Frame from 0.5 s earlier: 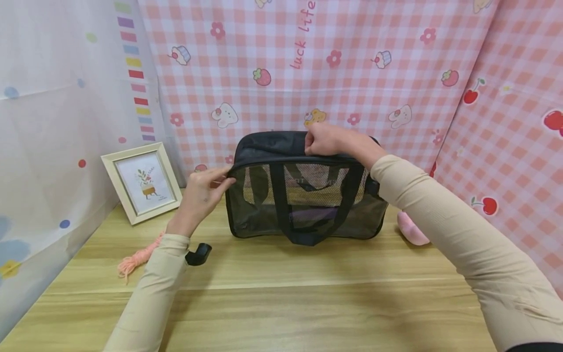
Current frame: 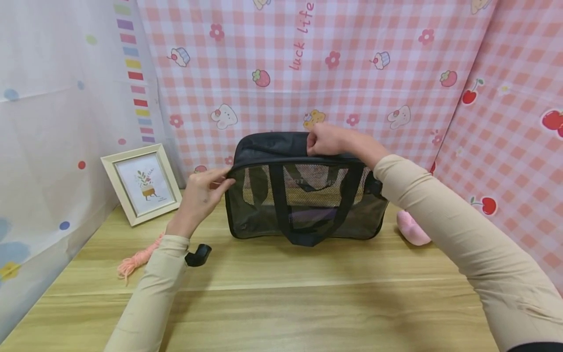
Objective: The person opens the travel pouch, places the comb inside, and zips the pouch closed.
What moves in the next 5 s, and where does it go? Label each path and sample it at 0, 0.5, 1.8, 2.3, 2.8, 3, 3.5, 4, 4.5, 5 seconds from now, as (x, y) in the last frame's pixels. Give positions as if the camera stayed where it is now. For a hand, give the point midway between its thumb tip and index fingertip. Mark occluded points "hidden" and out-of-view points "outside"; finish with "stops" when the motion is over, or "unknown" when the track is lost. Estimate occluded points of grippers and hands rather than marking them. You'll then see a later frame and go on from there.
right hand: (308, 154) (309, 155) (325, 156) (326, 156) (331, 156) (332, 156) (336, 157) (340, 157) (342, 159) (347, 158)

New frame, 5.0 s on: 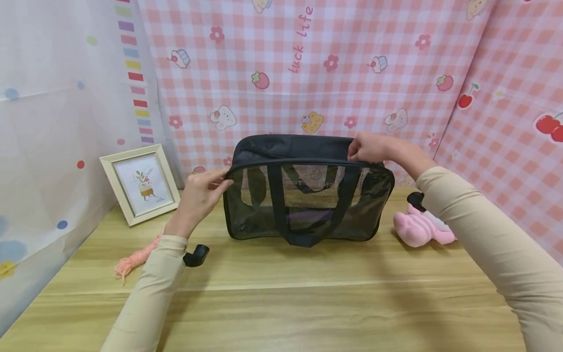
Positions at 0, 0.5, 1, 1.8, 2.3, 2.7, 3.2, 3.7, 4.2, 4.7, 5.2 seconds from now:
right hand: (344, 160) (350, 160) (355, 161) (364, 160) (369, 160) (382, 168) (382, 171) (387, 184) (384, 189) (381, 195) (379, 193)

